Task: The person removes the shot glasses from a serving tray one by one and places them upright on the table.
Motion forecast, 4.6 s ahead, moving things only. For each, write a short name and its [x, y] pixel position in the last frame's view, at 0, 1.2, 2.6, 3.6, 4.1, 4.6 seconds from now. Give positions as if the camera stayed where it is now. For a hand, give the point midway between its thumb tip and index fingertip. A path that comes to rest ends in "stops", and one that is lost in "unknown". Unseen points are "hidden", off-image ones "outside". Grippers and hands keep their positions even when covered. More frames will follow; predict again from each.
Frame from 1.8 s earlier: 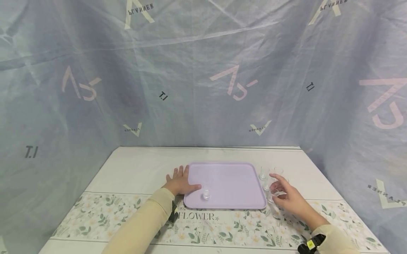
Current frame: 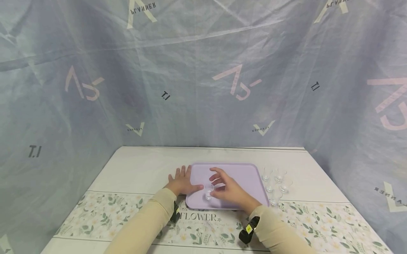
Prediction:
clear shot glass: [209, 193] [215, 189] [265, 185] [291, 188] [291, 194] hidden
right hand: [211, 181] [212, 179] [265, 176] [291, 178] [290, 183] unknown

